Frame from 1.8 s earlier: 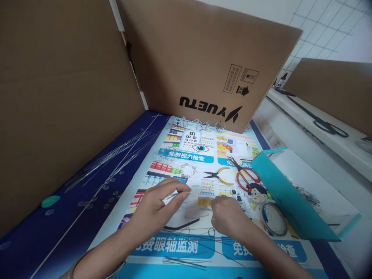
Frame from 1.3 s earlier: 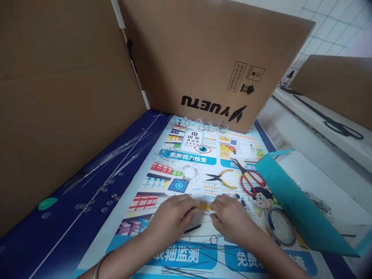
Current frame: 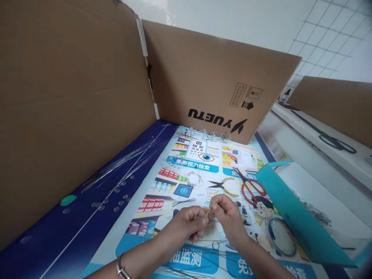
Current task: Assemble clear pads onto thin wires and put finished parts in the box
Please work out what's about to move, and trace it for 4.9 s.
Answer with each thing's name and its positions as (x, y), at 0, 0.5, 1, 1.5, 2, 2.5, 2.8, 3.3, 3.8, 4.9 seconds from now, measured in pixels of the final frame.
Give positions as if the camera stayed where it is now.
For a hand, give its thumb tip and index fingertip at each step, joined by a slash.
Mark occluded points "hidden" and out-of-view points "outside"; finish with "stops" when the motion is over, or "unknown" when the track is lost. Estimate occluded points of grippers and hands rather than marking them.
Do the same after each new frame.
yellow-handled pliers: (223, 185) (223, 185) (223, 185) (223, 185) (224, 179) (226, 182) (223, 197) (218, 211) (217, 213) (221, 213)
thin metal wire: (208, 214) (206, 215) (206, 216) (207, 215) (203, 211) (203, 213) (201, 211) (199, 204) (200, 204) (203, 206)
left hand: (210, 217)/(207, 225) (204, 220)/(200, 229) (208, 221)/(201, 229) (205, 213)/(204, 215) (200, 206)/(199, 208) (200, 208)/(202, 213) (199, 207)/(202, 210) (199, 205)/(200, 211) (199, 204)/(201, 211) (199, 207)/(200, 214)
right hand: (214, 204)/(214, 207) (213, 217)/(206, 219) (214, 219)/(208, 224) (231, 197)/(225, 182) (228, 187)/(225, 179) (227, 184)/(225, 180) (218, 198)/(220, 200) (214, 216)/(215, 214) (214, 217)/(214, 217) (218, 216)/(220, 215)

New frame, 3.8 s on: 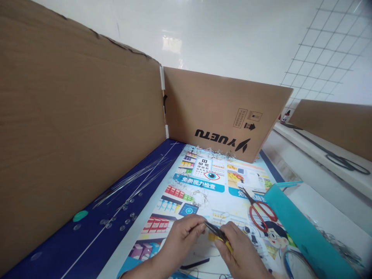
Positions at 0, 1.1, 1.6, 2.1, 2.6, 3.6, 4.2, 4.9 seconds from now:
yellow-handled pliers: (223, 237) (228, 238) (238, 227) (233, 238) (231, 240) (231, 241) (232, 241) (238, 242)
thin metal wire: (206, 225) (208, 227) (210, 227) (211, 227) (210, 229) (210, 231) (211, 235) (212, 238)
left hand: (205, 225)/(207, 232) (205, 228)/(206, 236) (207, 229)/(203, 242) (208, 227)/(206, 240) (208, 228)/(207, 241) (209, 231)/(205, 244) (211, 235)/(205, 247) (207, 240)/(201, 253)
right hand: (220, 241)/(220, 241) (224, 241)/(226, 239) (236, 232)/(240, 230) (227, 242)/(227, 241) (224, 245)/(225, 243) (225, 245)/(228, 245) (228, 245)/(231, 244) (236, 248)/(241, 244)

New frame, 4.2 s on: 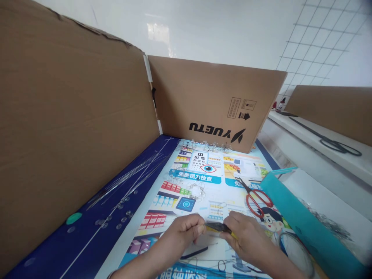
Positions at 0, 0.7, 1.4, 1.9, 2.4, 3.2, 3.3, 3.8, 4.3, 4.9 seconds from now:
yellow-handled pliers: (227, 229) (233, 230) (227, 225) (227, 227) (228, 230) (231, 227) (231, 225) (224, 227) (220, 231) (220, 233)
thin metal wire: (206, 226) (207, 228) (206, 221) (207, 224) (208, 227) (208, 227) (208, 226) (199, 212) stops
left hand: (205, 226)/(200, 238) (202, 231)/(196, 244) (206, 221)/(206, 231) (208, 229)/(206, 238) (208, 233)/(206, 243) (208, 231)/(209, 241) (208, 231)/(209, 240) (197, 209)/(198, 212) (195, 208)/(196, 209) (194, 207)/(195, 209)
right hand: (224, 234)/(227, 233) (231, 236)/(237, 232) (223, 228)/(222, 223) (220, 230)/(223, 228) (221, 233)/(225, 231) (225, 232)/(227, 231) (224, 228)/(226, 229) (220, 231)/(221, 229) (215, 235)/(217, 231) (214, 237)/(215, 234)

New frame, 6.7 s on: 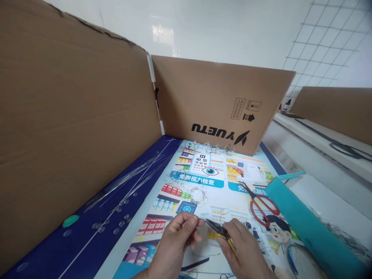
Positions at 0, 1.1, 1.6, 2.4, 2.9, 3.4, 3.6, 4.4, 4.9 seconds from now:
thin metal wire: (202, 221) (203, 220) (202, 223) (203, 221) (205, 224) (205, 227) (205, 228) (205, 224) (204, 224)
left hand: (199, 217)/(198, 223) (198, 218)/(197, 225) (197, 218)/(193, 230) (196, 220)/(198, 224) (199, 228)/(201, 235) (197, 237)/(206, 238) (197, 237)/(205, 239) (199, 223)/(198, 233) (199, 221)/(195, 231)
right hand: (223, 237)/(222, 233) (222, 235)/(223, 235) (221, 240)/(221, 238) (223, 238)/(225, 237) (224, 235)/(225, 235) (221, 239)/(226, 250) (221, 239)/(222, 253) (223, 236)/(228, 247) (223, 238)/(229, 247)

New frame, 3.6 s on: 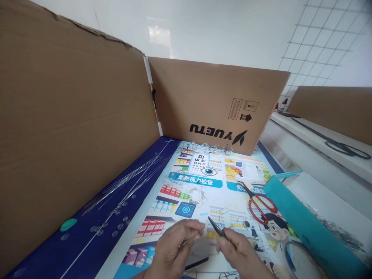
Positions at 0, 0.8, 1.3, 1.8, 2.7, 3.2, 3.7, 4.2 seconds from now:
thin metal wire: (203, 227) (203, 224) (202, 224) (201, 224) (195, 219) hidden hidden hidden
left hand: (196, 237)/(204, 238) (198, 223)/(197, 232) (198, 221)/(193, 231) (197, 222)/(192, 233) (190, 213)/(188, 225) (178, 214)/(179, 223) (189, 225)/(198, 224) (193, 222)/(196, 231)
right hand: (219, 238)/(220, 252) (221, 235)/(226, 246) (222, 237)/(227, 246) (220, 235)/(226, 247) (223, 232)/(230, 244) (219, 233)/(223, 241) stops

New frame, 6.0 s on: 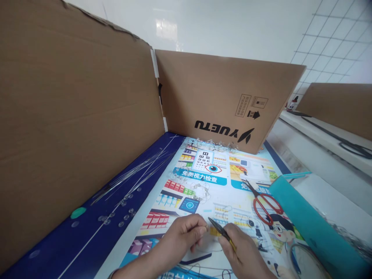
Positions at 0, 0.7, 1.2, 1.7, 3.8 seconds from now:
left hand: (207, 227)/(205, 237) (207, 227)/(205, 236) (207, 227)/(206, 237) (207, 228)/(207, 236) (178, 207)/(179, 213)

